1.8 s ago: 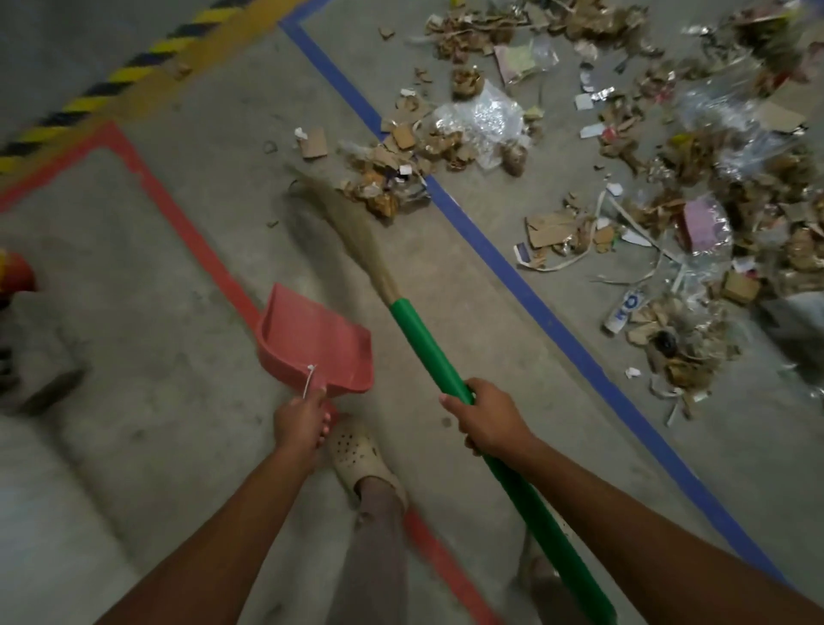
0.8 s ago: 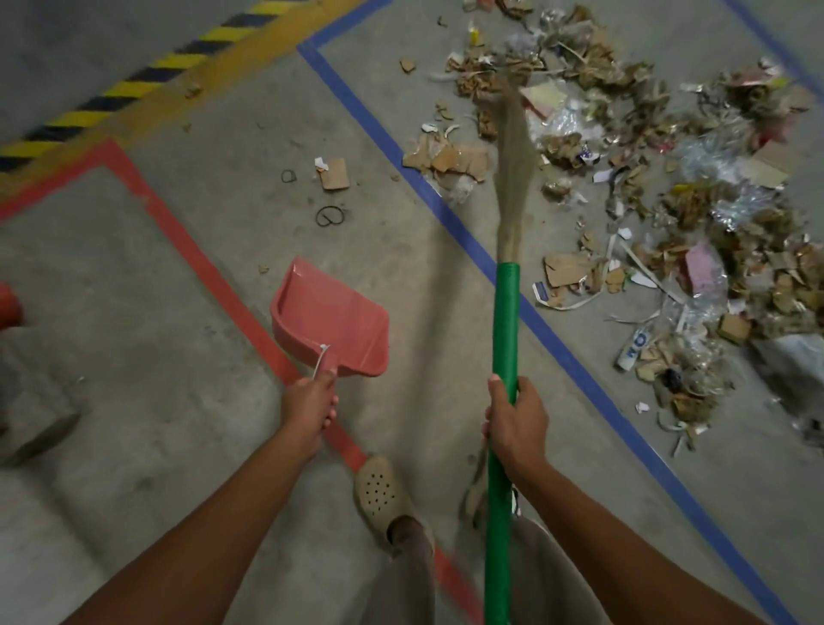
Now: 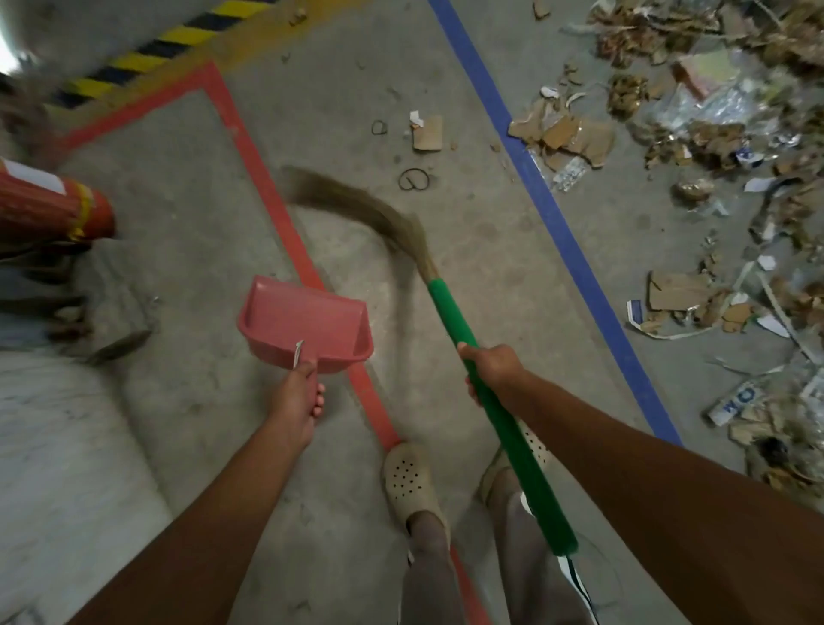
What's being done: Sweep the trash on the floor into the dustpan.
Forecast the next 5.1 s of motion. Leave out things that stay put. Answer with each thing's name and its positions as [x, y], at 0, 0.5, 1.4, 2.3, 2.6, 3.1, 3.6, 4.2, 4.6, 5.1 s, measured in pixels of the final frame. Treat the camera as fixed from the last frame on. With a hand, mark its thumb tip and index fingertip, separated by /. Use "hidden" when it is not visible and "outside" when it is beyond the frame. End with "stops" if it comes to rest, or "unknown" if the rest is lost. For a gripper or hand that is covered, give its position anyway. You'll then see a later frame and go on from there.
grass broom with green handle: [451, 316] [698, 272] [437, 160] [442, 48] [280, 38] [358, 58] outside outside outside outside
pink plastic dustpan: [306, 326] [414, 232] [317, 128] [256, 44] [178, 55] [209, 63] outside outside outside outside
pile of cardboard, paper and plastic scraps: [734, 193] outside [773, 180] stops
left hand: [313, 364]/[318, 375] [405, 284]/[408, 296] [315, 169]/[312, 179] [255, 101]/[248, 106] [186, 106]/[183, 112] [214, 110]/[213, 116] [293, 1]/[289, 7] outside outside outside
right hand: [459, 345]/[466, 368] [668, 316]/[646, 338] [441, 211]/[448, 236] [415, 116]/[408, 141] [291, 87]/[304, 110] [351, 85]/[352, 113] [431, 21]/[446, 32] outside outside outside

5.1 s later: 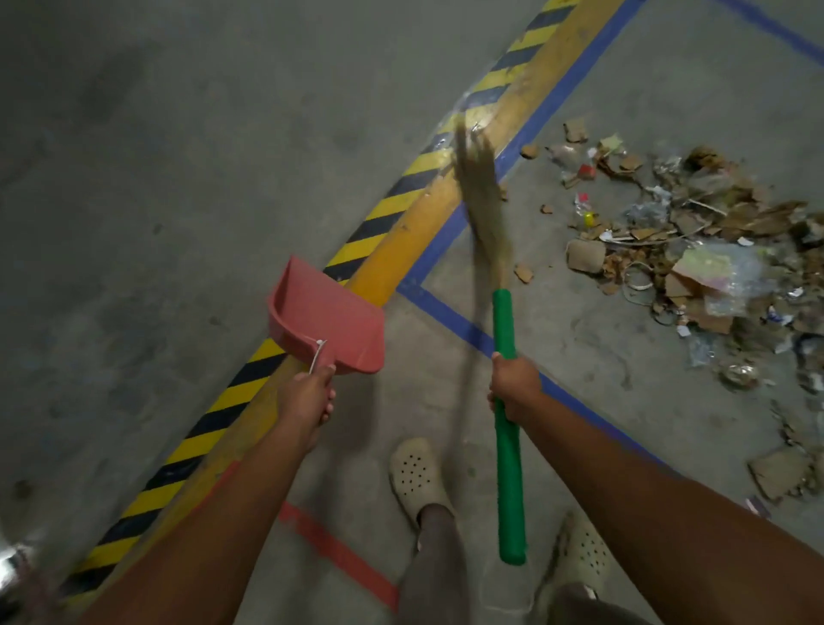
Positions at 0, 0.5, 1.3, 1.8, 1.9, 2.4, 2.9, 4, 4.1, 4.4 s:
grass broom with green handle: [503, 325] [570, 377] outside outside outside [759, 489] outside outside outside [710, 216]
pink plastic dustpan: [327, 320] [453, 295] [710, 308] [753, 315] [744, 317] [695, 351] [822, 372] [716, 184] [694, 154] [627, 127]
pile of cardboard, paper and plastic scraps: [727, 277] [727, 277] outside outside outside outside outside outside stops
left hand: [331, 365]/[331, 378] [446, 337]/[445, 354] [679, 344]/[677, 357] [715, 355]/[709, 364] [706, 357]/[702, 366] [666, 378]/[669, 392] [777, 400]/[775, 408] [683, 220]/[679, 230] [660, 191]/[657, 200] [599, 164]/[598, 172]
right hand: [495, 349]/[495, 376] [580, 426]/[587, 441] outside outside outside [762, 526]/[742, 542] outside outside/[808, 371] [812, 316]/[780, 333] [701, 242]/[684, 266]

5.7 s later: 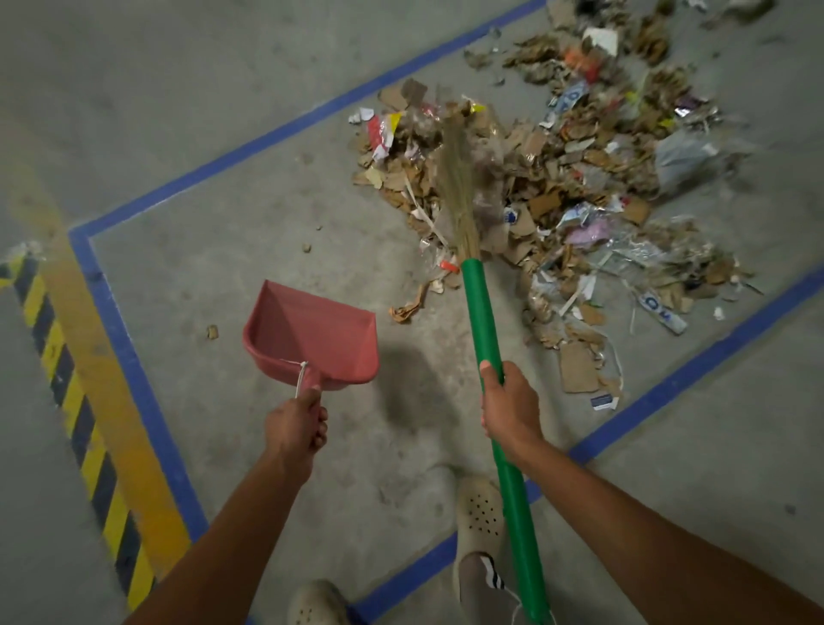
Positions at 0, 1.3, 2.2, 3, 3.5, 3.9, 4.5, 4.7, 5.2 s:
grass broom with green handle: [482, 313] [277, 415] [446, 430] [630, 352] [599, 410] [502, 467] [475, 294] [487, 288] [550, 338]
pink plastic dustpan: [312, 339] [77, 483] [273, 389] [507, 279] [466, 280] [442, 274] [408, 232] [418, 220] [476, 219]
pile of cardboard, paper and plastic scraps: [554, 187] [518, 195] [518, 195] [568, 174] [543, 165] [543, 165] [532, 134] [544, 121] [547, 152]
left hand: [319, 391]/[322, 402] [94, 516]/[79, 550] [266, 432]/[262, 446] [482, 319]/[482, 329] [447, 303]/[426, 323] [421, 289]/[403, 310] [391, 247]/[372, 272] [402, 239]/[386, 261] [448, 246]/[432, 263]
right hand: [485, 360]/[483, 382] [278, 452]/[287, 479] [450, 463]/[472, 487] [624, 405]/[615, 438] [563, 442]/[533, 462] [477, 472]/[449, 490] [449, 327]/[440, 351] [462, 325]/[456, 350] [498, 365]/[500, 380]

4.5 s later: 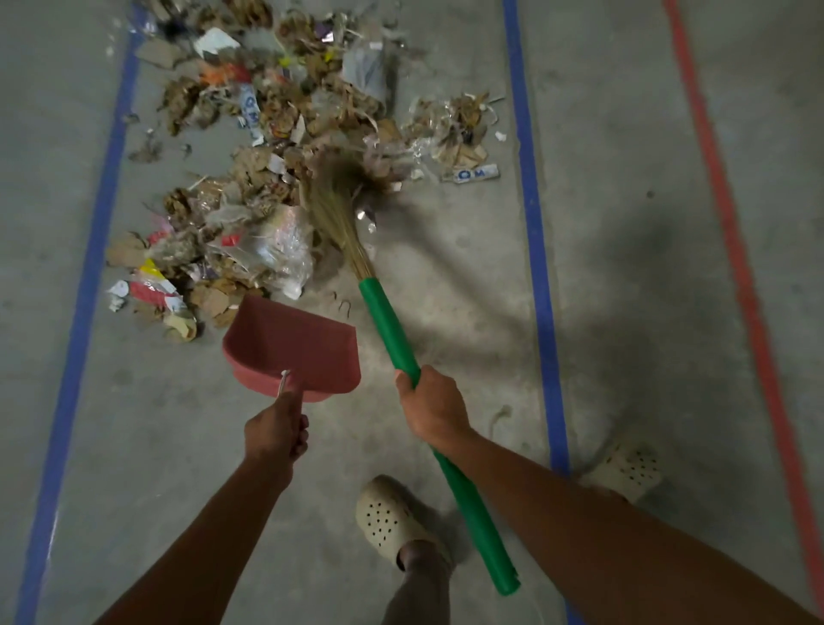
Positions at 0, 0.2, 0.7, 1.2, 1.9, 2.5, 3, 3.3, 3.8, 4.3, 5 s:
grass broom with green handle: [388, 325] [390, 313] [462, 289] [571, 180] [538, 199] [431, 141] [465, 75] [531, 81] [539, 117] [455, 89] [477, 12]
pink plastic dustpan: [292, 349] [289, 334] [324, 282] [445, 198] [411, 157] [335, 142] [359, 70] [379, 67] [412, 98] [398, 113] [386, 57]
pile of cardboard, paper and plastic scraps: [277, 180] [274, 165] [286, 161] [286, 161] [286, 161] [264, 156] [258, 153] [258, 153] [258, 153] [274, 146] [293, 62]
left hand: [297, 374]/[307, 405] [297, 361]/[307, 388] [331, 322]/[337, 346] [448, 236]/[455, 252] [416, 192]/[422, 193] [348, 184]/[354, 188] [371, 113]/[379, 122] [387, 100]/[394, 120] [426, 133]/[433, 137] [416, 140]/[425, 144] [406, 78]/[417, 92]
right hand: [403, 367]/[416, 385] [410, 357]/[425, 372] [459, 346]/[471, 351] [571, 256]/[575, 254] [541, 234]/[546, 234] [457, 170]/[468, 165] [492, 114]/[509, 114] [528, 114]/[537, 125] [543, 135]/[549, 143] [472, 109]/[476, 110] [511, 30]/[521, 31]

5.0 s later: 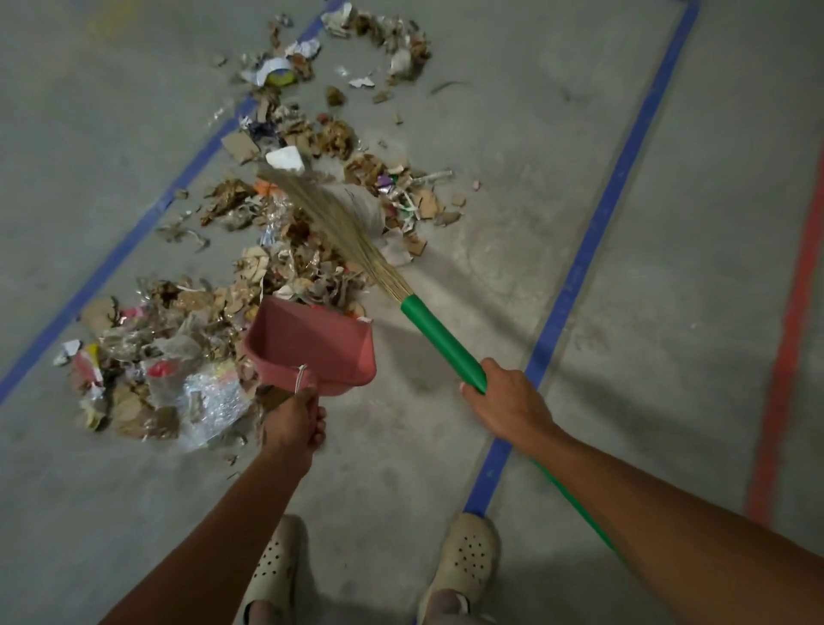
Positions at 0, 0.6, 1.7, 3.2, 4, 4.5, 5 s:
grass broom with green handle: [440, 338] [537, 287] [377, 225] [496, 179] outside outside [526, 12]
pink plastic dustpan: [309, 345] [342, 278] [278, 231] [353, 175] outside outside [413, 27]
pile of cardboard, paper and plastic scraps: [251, 277] [261, 249] [210, 175] [235, 323] stops
left hand: [317, 377]/[322, 397] [348, 317]/[350, 333] [289, 256]/[289, 274] [362, 210]/[371, 217] outside outside [432, 47]/[441, 46]
right hand: [463, 382]/[483, 381] [535, 325]/[546, 341] [390, 247]/[405, 247] [521, 198]/[530, 204] outside outside [535, 22]/[541, 27]

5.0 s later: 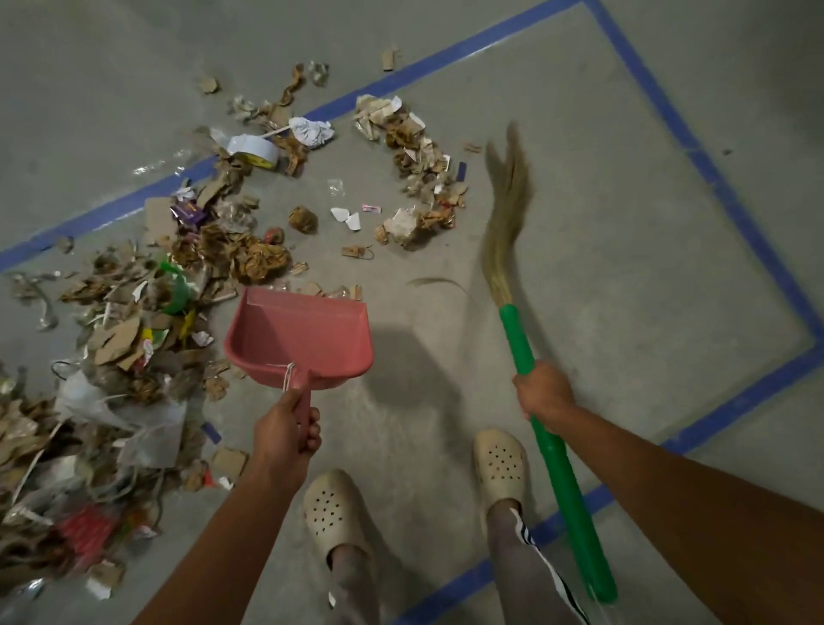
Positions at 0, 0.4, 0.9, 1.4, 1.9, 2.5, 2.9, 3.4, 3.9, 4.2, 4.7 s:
grass broom with green handle: [520, 345] [429, 341] [393, 348] [521, 407] [324, 465] [295, 465] [339, 421] [439, 304] [493, 178] [494, 114] [494, 152]
pink plastic dustpan: [300, 339] [268, 392] [218, 428] [253, 436] [162, 527] [125, 570] [177, 521] [265, 392] [281, 246] [266, 196] [318, 203]
pile of cardboard, paper and plastic scraps: [122, 361] [118, 371] [28, 418] [55, 447] outside outside outside [117, 383] stops
left hand: [303, 389]/[313, 397] [283, 433]/[294, 434] [244, 465]/[256, 469] [268, 485]/[279, 488] [187, 573]/[200, 577] [162, 612]/[176, 612] [211, 562]/[225, 560] [293, 436]/[307, 440] [306, 288]/[320, 293] [288, 238]/[301, 244] [335, 236]/[346, 238]
right hand: [516, 376]/[526, 379] [456, 370]/[460, 356] [432, 383]/[434, 354] [529, 463]/[542, 459] [347, 496]/[358, 476] [339, 510]/[344, 465] [388, 472]/[389, 426] [483, 360]/[495, 356] [527, 229]/[542, 233] [523, 181]/[539, 176] [502, 181]/[515, 188]

